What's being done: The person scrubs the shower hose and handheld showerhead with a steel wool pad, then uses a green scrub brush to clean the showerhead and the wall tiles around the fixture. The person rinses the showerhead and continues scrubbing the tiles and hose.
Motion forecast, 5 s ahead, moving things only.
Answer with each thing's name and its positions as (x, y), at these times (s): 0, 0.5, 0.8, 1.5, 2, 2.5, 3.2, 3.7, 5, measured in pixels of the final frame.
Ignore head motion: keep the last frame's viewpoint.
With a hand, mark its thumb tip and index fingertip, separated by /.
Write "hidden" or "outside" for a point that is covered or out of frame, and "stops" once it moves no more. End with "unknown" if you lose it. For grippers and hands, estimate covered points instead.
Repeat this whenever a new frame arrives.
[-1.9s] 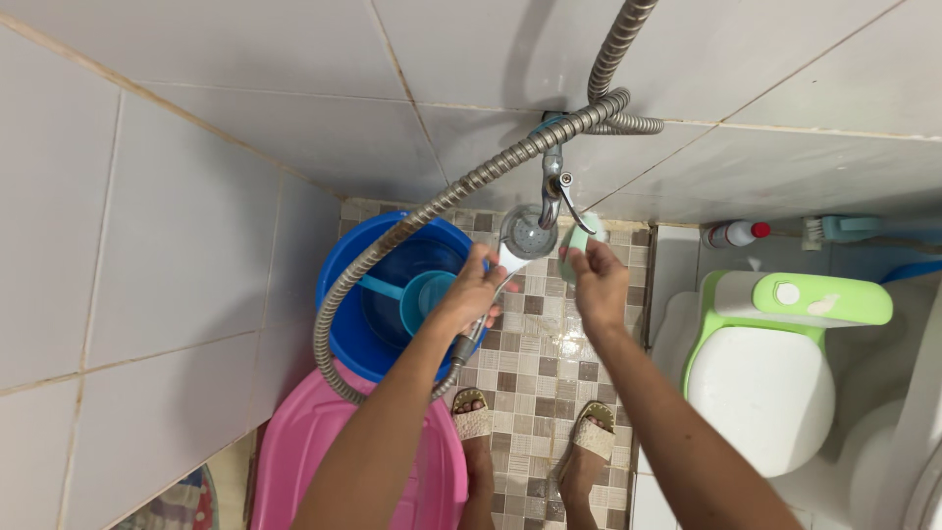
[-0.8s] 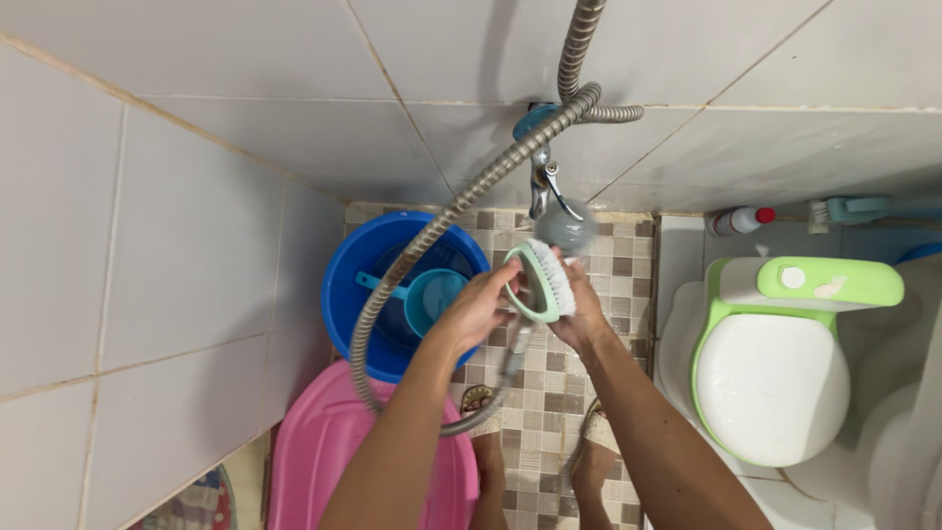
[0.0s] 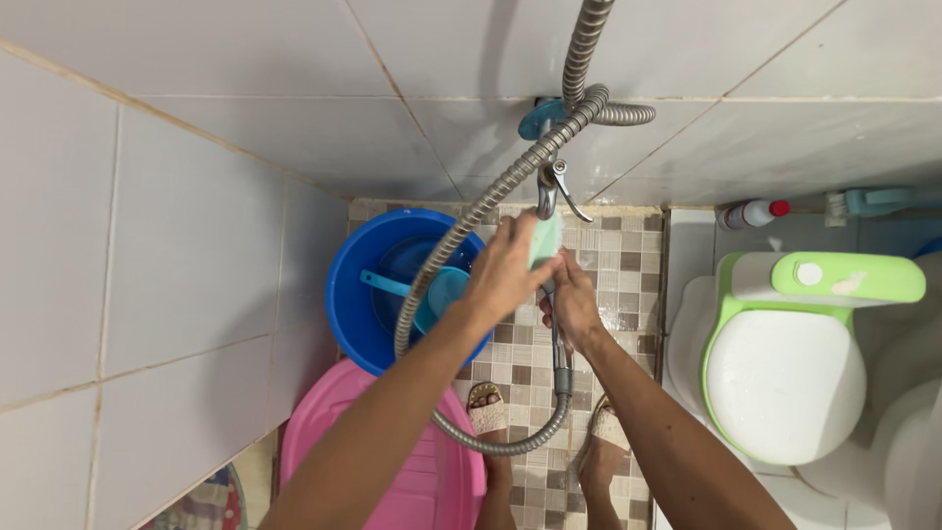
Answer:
pale green scrub brush: (543, 240) (529, 230) (532, 237) (515, 254) (505, 228) (505, 217) (509, 214) (496, 214) (537, 233)
chrome handheld showerhead with hose: (551, 280) (549, 269) (550, 271) (546, 255) (547, 255) (544, 256) (547, 253) (543, 254) (545, 275)
left hand: (546, 245)/(519, 194) (539, 240)/(517, 193) (537, 241)/(522, 199) (528, 265)/(529, 218) (510, 251)/(509, 209) (531, 246)/(522, 203) (526, 236)/(518, 193) (523, 236)/(511, 198) (552, 239)/(534, 200)
right hand: (555, 256)/(542, 241) (557, 248)/(543, 235) (554, 248)/(539, 238) (566, 243)/(543, 250) (564, 245)/(542, 258) (562, 250)/(540, 260) (563, 250)/(541, 262) (564, 249)/(542, 260) (559, 248)/(536, 267)

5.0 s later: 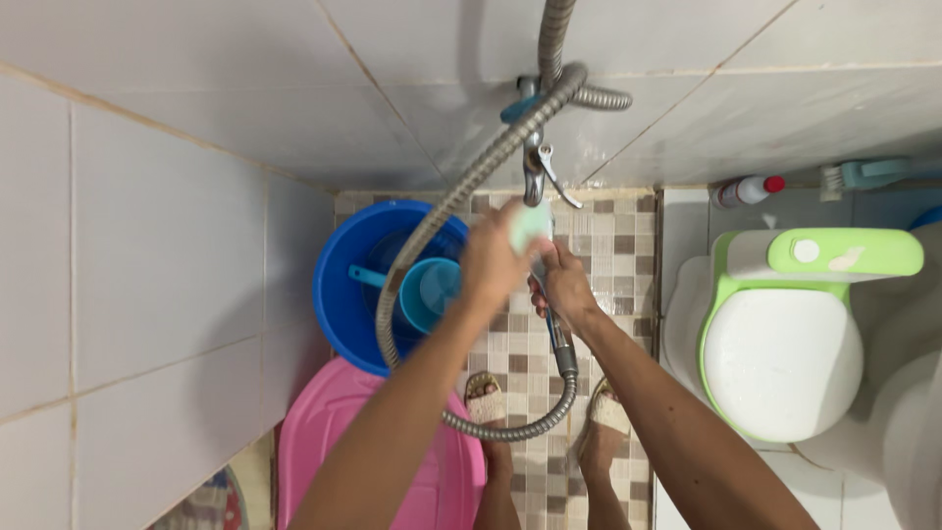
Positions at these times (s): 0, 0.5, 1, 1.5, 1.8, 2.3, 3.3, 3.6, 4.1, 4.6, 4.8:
pale green scrub brush: (530, 225) (541, 224) (490, 187) (513, 210) (497, 193) (486, 204) (484, 207) (500, 208) (515, 223) (525, 246) (533, 238)
chrome handheld showerhead with hose: (542, 268) (546, 275) (525, 253) (532, 255) (531, 246) (543, 237) (535, 243) (535, 242) (532, 265) (534, 219) (538, 261)
left hand: (545, 231)/(524, 190) (537, 232)/(525, 188) (527, 214)/(505, 174) (545, 225)/(527, 185) (530, 211)/(504, 180) (493, 188)/(490, 173) (499, 196)/(481, 175) (525, 226)/(497, 189) (538, 230)/(522, 191) (517, 259)/(531, 227) (509, 256)/(531, 220)
right hand: (555, 239)/(532, 260) (543, 240)/(532, 258) (543, 244)/(529, 248) (547, 243)/(534, 247) (551, 240)/(535, 259) (516, 238)/(530, 258) (555, 244)/(533, 271) (557, 243)/(531, 267) (545, 238)/(525, 254) (552, 229)/(531, 251) (554, 235)/(530, 262)

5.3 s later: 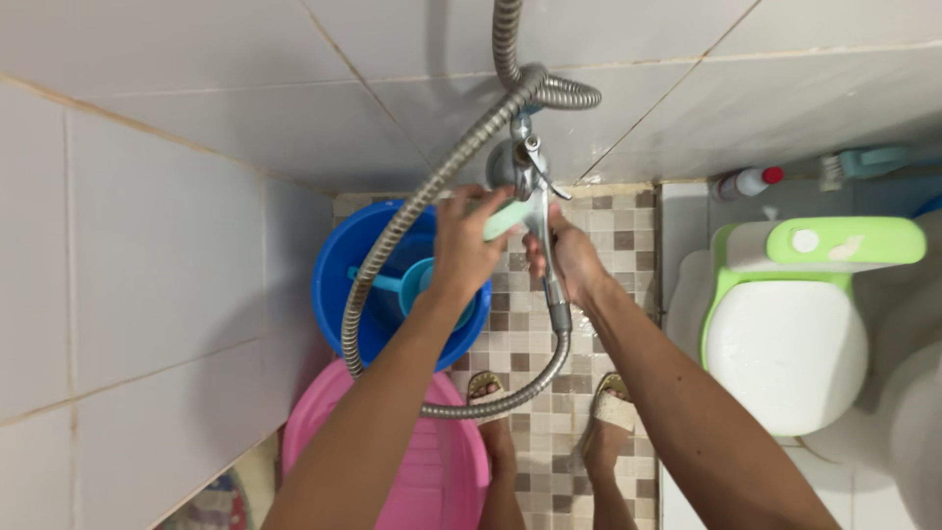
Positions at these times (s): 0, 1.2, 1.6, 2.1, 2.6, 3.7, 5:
pale green scrub brush: (506, 218) (532, 207) (494, 170) (540, 196) (485, 211) (513, 229) (494, 189)
chrome handheld showerhead with hose: (536, 209) (558, 243) (534, 216) (540, 237) (533, 204) (548, 242) (543, 243)
left hand: (521, 234)/(523, 193) (536, 211)/(523, 179) (525, 191)/(512, 163) (548, 196)/(536, 171) (513, 211)/(497, 198) (498, 201)/(519, 201) (524, 210)/(497, 170)
right hand: (557, 206)/(529, 226) (549, 218)/(555, 196) (526, 234)/(550, 205) (520, 243)/(544, 217) (559, 186)/(531, 195) (540, 270)/(518, 276) (572, 198)/(528, 213)

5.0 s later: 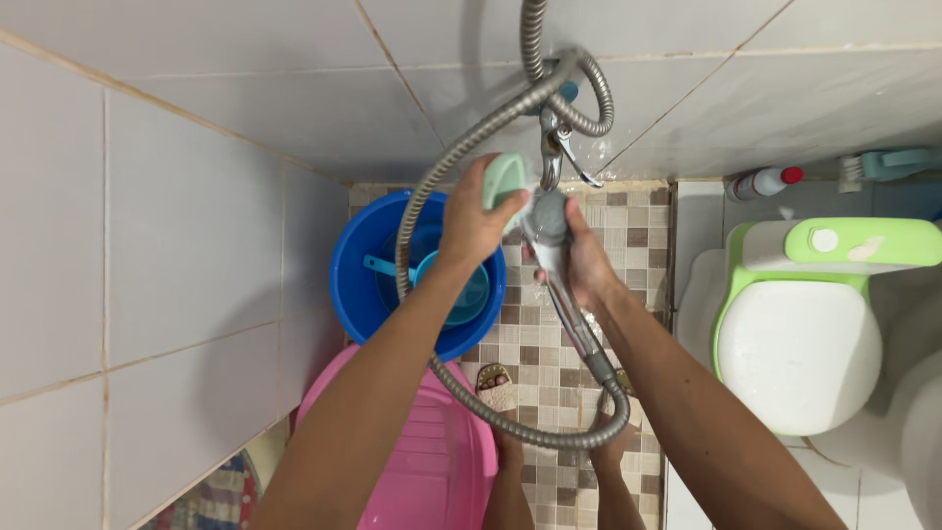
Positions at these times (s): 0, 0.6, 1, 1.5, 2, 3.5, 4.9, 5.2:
pale green scrub brush: (505, 188) (509, 213) (537, 242) (504, 195) (535, 209) (509, 216) (492, 187) (496, 192)
chrome handheld showerhead with hose: (549, 244) (541, 242) (547, 224) (554, 225) (559, 249) (545, 239) (532, 204) (529, 207)
left hand: (534, 211)/(509, 170) (536, 229)/(514, 191) (539, 264)/(548, 220) (527, 213)/(506, 187) (535, 211)/(520, 176) (511, 216)/(497, 190) (502, 201)/(482, 164) (507, 207)/(489, 169)
right hand: (580, 201)/(535, 214) (573, 186)/(530, 193) (571, 190)/(526, 207) (581, 184)/(540, 207) (572, 195)/(535, 221) (545, 170)/(521, 200) (502, 222)/(527, 170) (509, 231)/(530, 172)

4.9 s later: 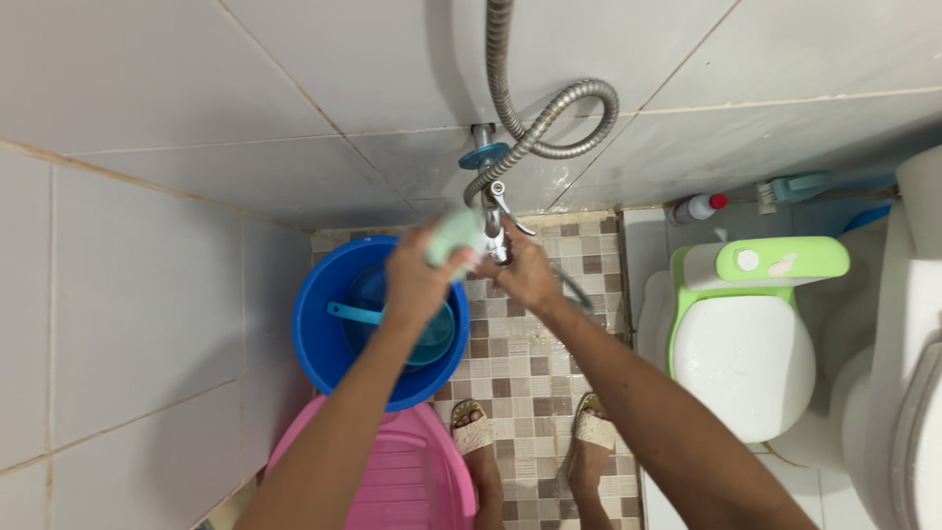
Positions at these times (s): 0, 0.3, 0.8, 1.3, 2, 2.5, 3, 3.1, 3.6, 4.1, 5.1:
pale green scrub brush: (458, 238) (462, 242) (463, 238) (488, 256) (478, 309) (445, 293) (489, 255) (497, 256) (516, 267) (492, 305) (497, 307)
chrome handheld showerhead with hose: (499, 249) (497, 252) (494, 259) (505, 272) (494, 257) (512, 254) (521, 274) (520, 278) (502, 244) (511, 257) (489, 246)
chrome faucet lever: (511, 215) (511, 215) (511, 215) (511, 215) (511, 215) (511, 215) (511, 215) (511, 215) (511, 215) (511, 215) (505, 237)
left hand: (468, 251)/(446, 218) (474, 255)/(454, 222) (484, 257)/(470, 220) (500, 277)/(486, 237) (467, 290)/(481, 284) (433, 277)/(448, 272) (502, 266)/(477, 230) (509, 272)/(490, 226) (519, 272)/(493, 233) (489, 289)/(500, 287) (487, 286)/(486, 261)
right hand: (472, 269)/(491, 217) (480, 277)/(495, 219) (485, 280)/(500, 256) (519, 242)/(490, 255) (505, 240)/(491, 258) (508, 261)/(503, 264) (531, 261)/(508, 273) (531, 259)/(511, 275) (525, 255)/(501, 263) (526, 259)/(503, 255) (521, 237)/(512, 197)

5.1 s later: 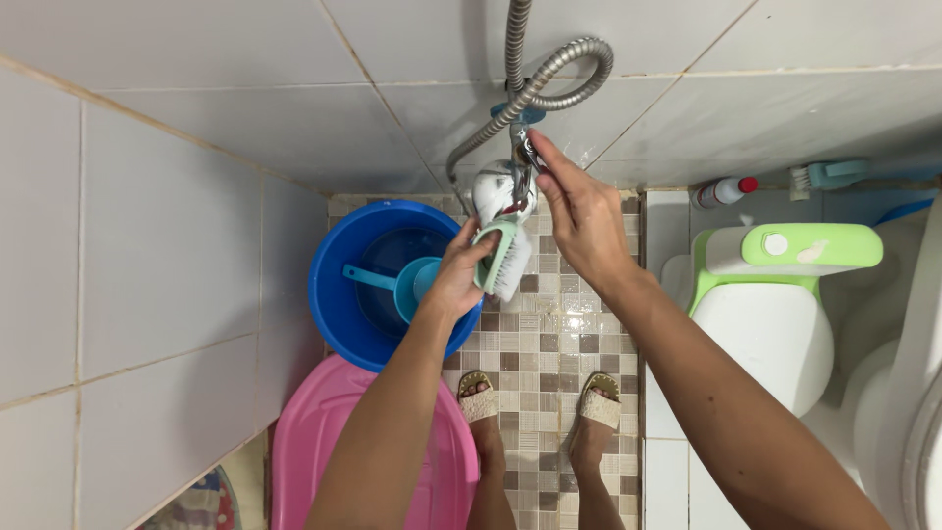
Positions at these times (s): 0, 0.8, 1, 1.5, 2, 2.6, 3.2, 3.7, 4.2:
pale green scrub brush: (503, 259) (520, 277) (512, 271) (457, 232) (485, 219) (489, 193) (461, 183) (495, 208) (479, 186)
chrome handheld showerhead with hose: (500, 194) (522, 214) (507, 220) (497, 221) (525, 234) (529, 221) (508, 229) (521, 245) (518, 231)
left hand: (495, 235)/(495, 211) (515, 263)/(513, 227) (509, 260)/(512, 235) (469, 218)/(493, 223) (482, 218)/(474, 202) (521, 216)/(483, 180) (498, 204)/(466, 169) (509, 214)/(483, 168) (504, 202)/(477, 178)
right hand: (540, 180)/(536, 133) (506, 212)/(512, 199) (496, 197)/(492, 188) (516, 186)/(485, 190) (529, 182)/(541, 183) (527, 190)/(518, 183) (535, 193)/(506, 197) (530, 186)/(497, 219) (536, 189)/(500, 217)

